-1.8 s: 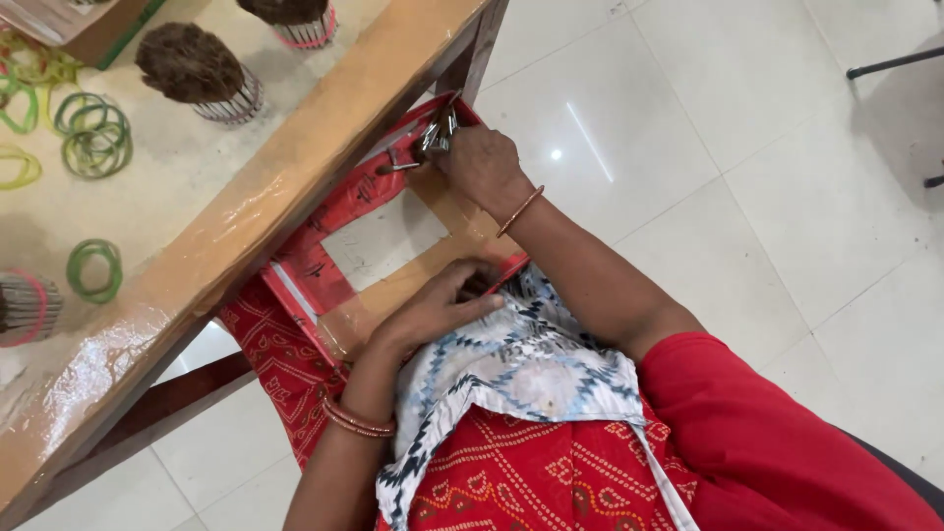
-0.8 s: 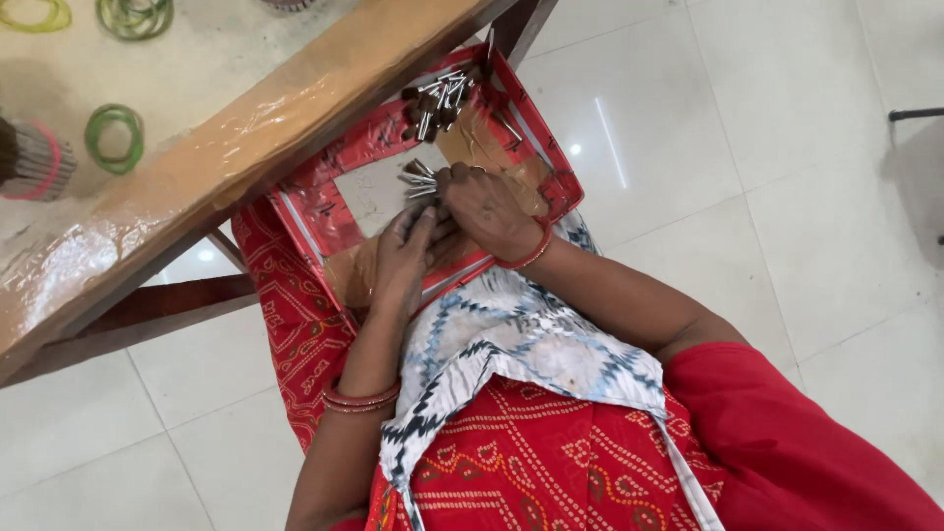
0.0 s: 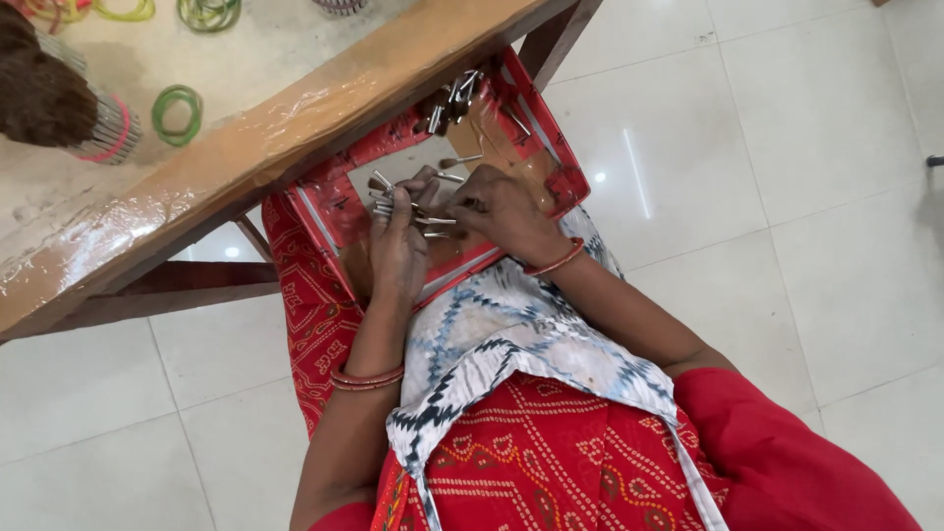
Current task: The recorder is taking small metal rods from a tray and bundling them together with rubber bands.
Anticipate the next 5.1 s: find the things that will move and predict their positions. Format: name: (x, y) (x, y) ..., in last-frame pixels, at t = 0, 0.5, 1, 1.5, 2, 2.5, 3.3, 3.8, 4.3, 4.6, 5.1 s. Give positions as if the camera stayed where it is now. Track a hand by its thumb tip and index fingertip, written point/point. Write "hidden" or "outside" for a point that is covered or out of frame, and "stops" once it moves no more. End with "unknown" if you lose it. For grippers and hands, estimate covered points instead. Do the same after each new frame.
bunch of small metal rods with brown bristles: (395, 207) (428, 213) (421, 206) (390, 210) (393, 207) (399, 207) (380, 204) (387, 201) (392, 212) (358, 206) (350, 210)
left hand: (398, 191)/(419, 188) (443, 209)/(455, 206) (437, 208)/(449, 203) (384, 191)/(402, 190) (388, 188)/(405, 188) (404, 193)/(417, 190) (389, 192)/(405, 190) (396, 192)/(409, 190) (416, 201)/(419, 190) (370, 186)/(380, 181) (355, 190)/(369, 184)
right hand: (456, 215)/(454, 205) (436, 199)/(430, 190) (434, 219)/(419, 167) (444, 224)/(429, 208) (430, 228)/(413, 204) (431, 200)/(425, 193) (430, 171)/(423, 158) (451, 171)/(442, 153) (419, 199)/(391, 169) (446, 237)/(448, 226) (454, 257)/(450, 239)

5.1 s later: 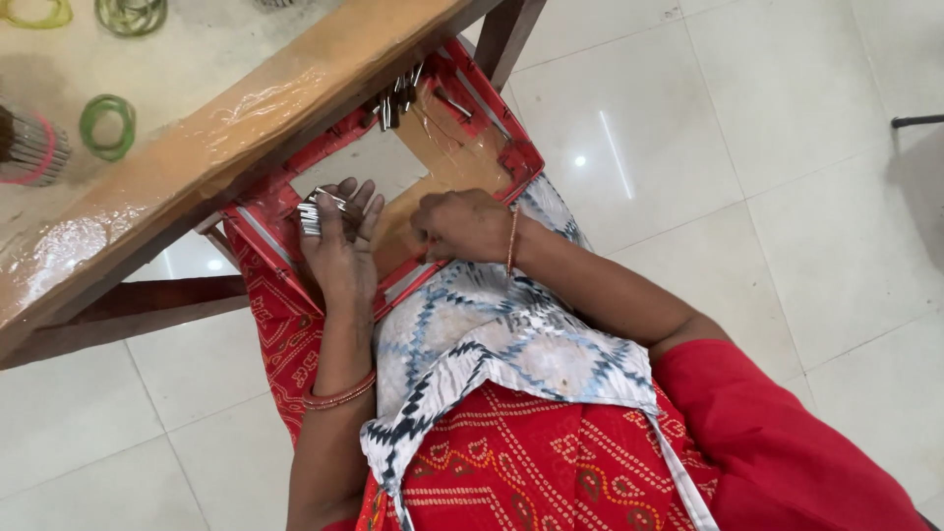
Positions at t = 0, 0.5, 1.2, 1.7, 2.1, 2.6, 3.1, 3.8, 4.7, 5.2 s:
bunch of small metal rods with brown bristles: (319, 218) (376, 220) (365, 215) (349, 216) (322, 224) (339, 221) (339, 221) (321, 223) (298, 227) (349, 211)
left hand: (321, 198)/(337, 190) (379, 197)/(403, 202) (376, 198)/(390, 199) (356, 196)/(370, 193) (325, 203)/(339, 198) (352, 202)/(361, 195) (351, 202)/(366, 196) (332, 205)/(340, 195) (302, 209)/(314, 198) (360, 200)/(368, 186)
right hand: (430, 259)/(426, 240) (408, 232)/(396, 214) (396, 161)/(397, 158) (388, 227)/(383, 211) (404, 213)/(410, 196) (415, 189)/(400, 183) (397, 223)/(371, 217) (415, 158)/(408, 148) (410, 240)/(393, 233) (393, 200)/(396, 189)

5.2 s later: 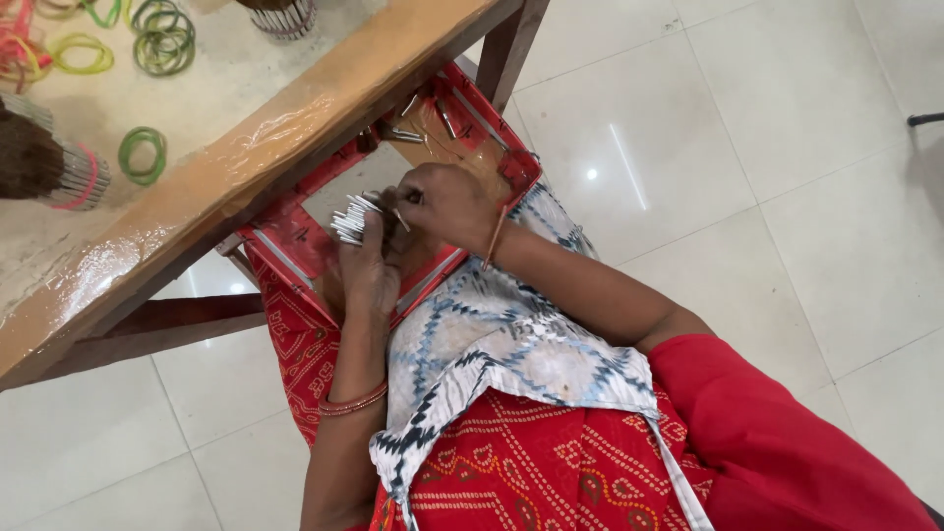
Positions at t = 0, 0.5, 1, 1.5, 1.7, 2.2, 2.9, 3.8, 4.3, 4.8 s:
bunch of small metal rods with brown bristles: (360, 223) (343, 234) (383, 227) (385, 224) (368, 223) (376, 225) (381, 231) (375, 231) (383, 232) (364, 231)
left hand: (370, 213)/(378, 199) (350, 214)/(362, 208) (398, 219)/(405, 212) (377, 207)/(402, 208) (379, 210)/(393, 207) (377, 207)/(390, 204) (394, 218)/(402, 217) (377, 217)/(400, 209) (408, 234)/(407, 216) (384, 216)/(386, 214)
right hand: (401, 211)/(405, 200) (400, 237)/(385, 225) (400, 168)/(390, 160) (410, 234)/(399, 208) (402, 200)/(379, 188) (397, 197)/(387, 184) (414, 130)/(409, 124) (404, 203)/(390, 192) (398, 212)/(355, 181) (420, 150)/(403, 144)

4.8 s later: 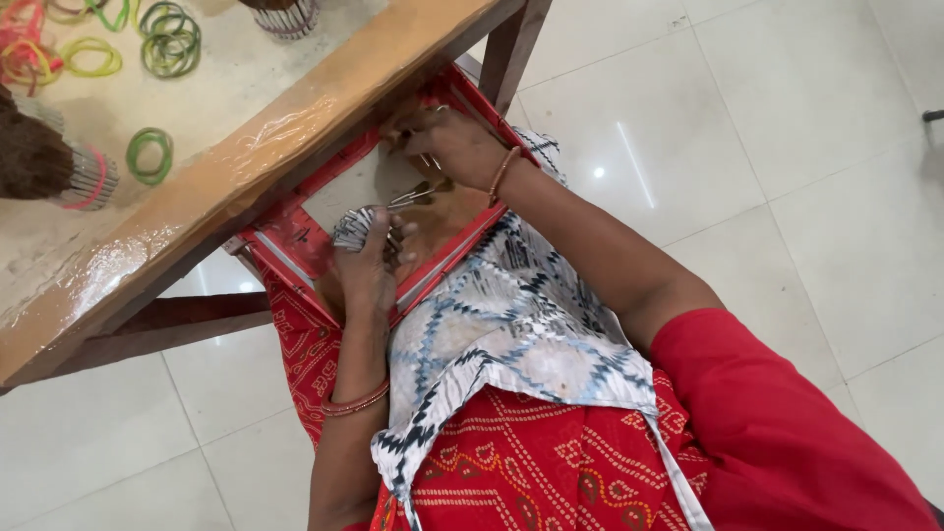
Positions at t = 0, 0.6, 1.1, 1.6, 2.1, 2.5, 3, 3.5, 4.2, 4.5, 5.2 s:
bunch of small metal rods with brown bristles: (363, 230) (336, 232) (363, 223) (363, 230) (381, 228) (377, 228) (382, 231) (377, 218) (382, 223) (379, 221) (392, 224)
left hand: (382, 215)/(385, 213) (349, 214)/(352, 210) (379, 212)/(386, 208) (378, 216)/(380, 209) (395, 217)/(399, 211) (393, 213)/(400, 212) (399, 216)/(403, 218) (387, 203)/(393, 196) (401, 209)/(407, 209) (399, 206)/(407, 207) (410, 216)/(414, 205)
right hand: (418, 148)/(400, 142) (405, 207)/(400, 187) (395, 235)/(398, 218) (412, 210)/(414, 201) (417, 216)/(420, 207) (421, 127)/(421, 74) (432, 121)/(426, 98) (423, 186)/(418, 146) (425, 119)/(419, 93) (437, 111)/(428, 73) (436, 252)/(414, 217)

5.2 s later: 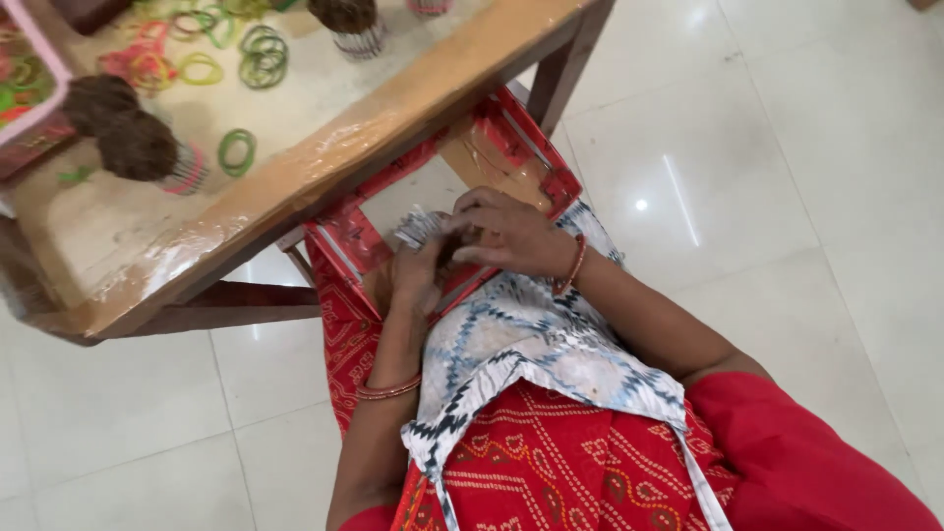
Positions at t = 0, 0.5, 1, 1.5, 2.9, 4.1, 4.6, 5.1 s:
bunch of small metal rods with brown bristles: (425, 232) (435, 245) (446, 259) (456, 272) (452, 235) (421, 225) (428, 240) (447, 239)
light green rubber band: hidden hidden hidden hidden outside (456, 206) (447, 206) (432, 237)
left hand: (442, 227)/(446, 217) (474, 251)/(469, 232) (471, 248)/(473, 227) (483, 249)/(485, 234) (476, 223)/(493, 238) (435, 220)/(444, 229) (461, 233)/(457, 238) (465, 238)/(420, 183)
right hand: (463, 260)/(446, 226) (458, 296)/(415, 253) (462, 294)/(411, 255) (446, 293)/(405, 242) outside (469, 202)/(474, 200) (463, 216)/(438, 188) (439, 274)/(428, 213)

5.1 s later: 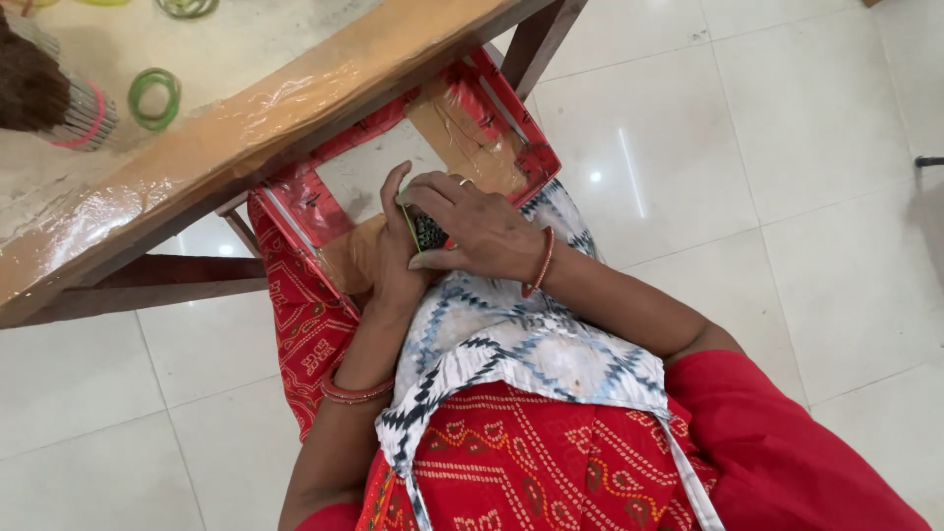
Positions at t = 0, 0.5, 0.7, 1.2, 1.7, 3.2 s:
bunch of small metal rods with brown bristles: (428, 232) (414, 242) (396, 216) (411, 206) (364, 125) (317, 33)
red taped cardboard tray: (404, 183) (404, 183) (404, 183) (404, 183) (404, 183) (576, 166)
light green rubber band: (411, 229) (408, 241) (404, 228) (407, 195) (363, 139) (334, 54)
left hand: (444, 227)/(397, 165) (420, 218)/(396, 164) (433, 205)/(424, 204) (403, 196)/(396, 170) (386, 207)/(364, 169) (494, 329)/(500, 302)
right hand: (418, 267)/(407, 201) (419, 296)/(387, 208) (436, 195)/(430, 132) (422, 168)/(400, 195) (342, 111)/(362, 99) (720, 158)/(709, 147)

